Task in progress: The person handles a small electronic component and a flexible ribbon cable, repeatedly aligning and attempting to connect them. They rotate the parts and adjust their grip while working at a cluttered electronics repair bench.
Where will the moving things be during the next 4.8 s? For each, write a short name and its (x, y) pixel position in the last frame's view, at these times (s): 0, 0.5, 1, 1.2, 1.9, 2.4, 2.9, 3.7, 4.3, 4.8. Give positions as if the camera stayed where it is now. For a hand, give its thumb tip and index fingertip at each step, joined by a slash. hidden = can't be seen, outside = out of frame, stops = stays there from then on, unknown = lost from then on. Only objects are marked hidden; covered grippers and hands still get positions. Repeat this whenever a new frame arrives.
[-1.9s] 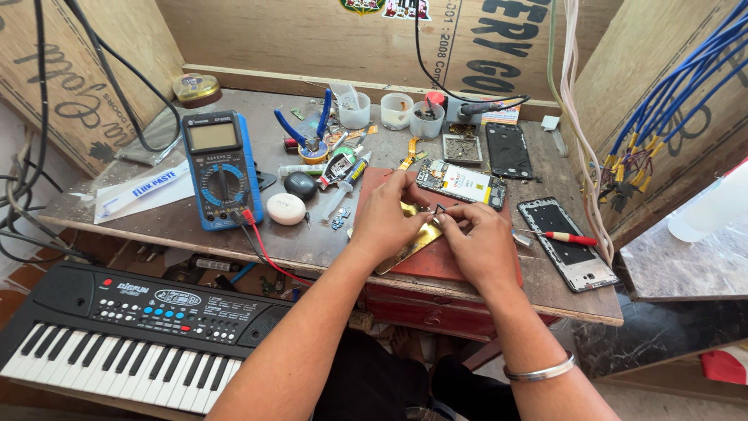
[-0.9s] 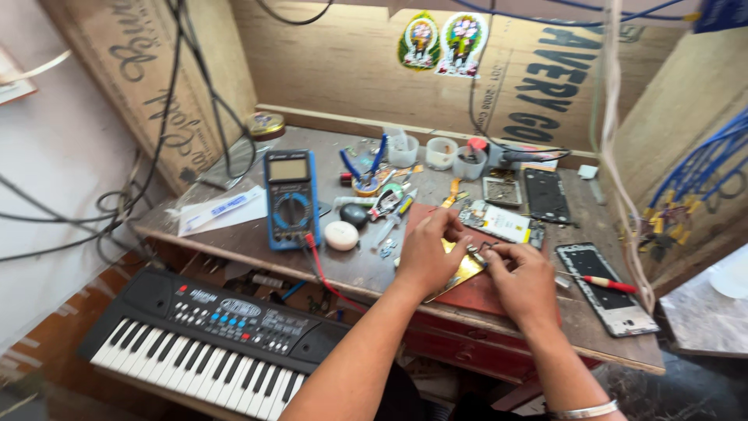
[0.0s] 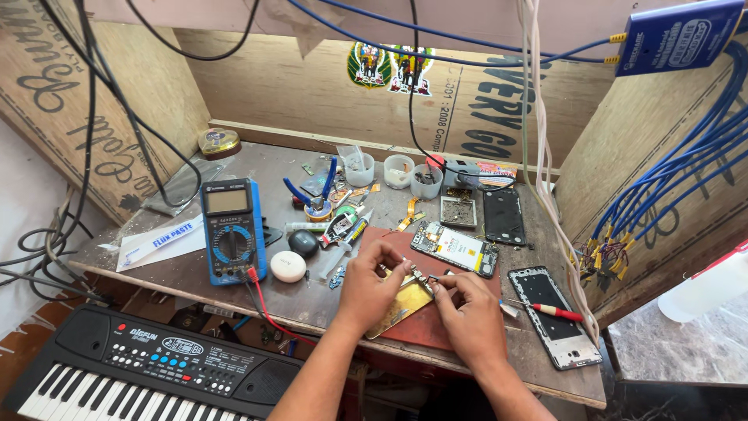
green tape roll with white tube: (340, 223) (340, 223) (340, 223) (340, 223) (350, 221) (331, 180) (338, 225) (345, 230) stops
blue-handled cutting pliers: (314, 194) (314, 194) (314, 194) (314, 194) (314, 194) (314, 194) (314, 194) (314, 194) (313, 199) (294, 196)
left hand: (407, 264)/(397, 264) (397, 262)/(388, 260) (332, 236)/(322, 237) (337, 234)/(327, 223) (343, 224)/(343, 198) (330, 183)/(324, 176) (349, 222)/(337, 210) (291, 184)/(279, 161) (302, 209)/(303, 197) (292, 207)/(288, 195)

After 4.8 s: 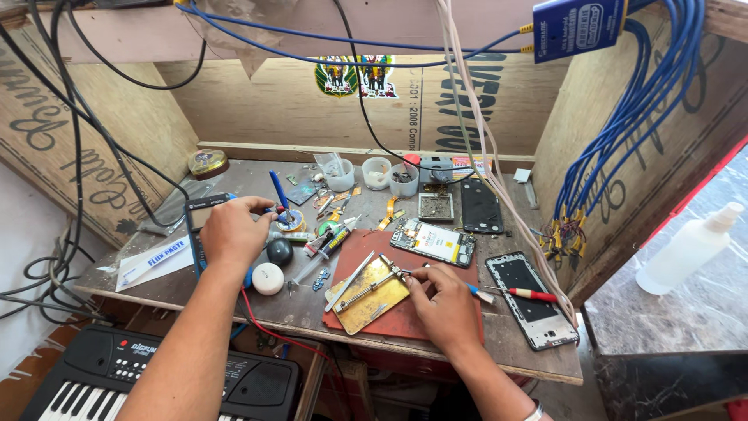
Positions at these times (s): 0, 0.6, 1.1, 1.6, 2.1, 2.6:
left hand: (273, 215)/(269, 204) (258, 214)/(257, 200) (288, 209)/(277, 193) (366, 270)/(360, 255) (364, 298)/(363, 279) (366, 298)/(366, 283)

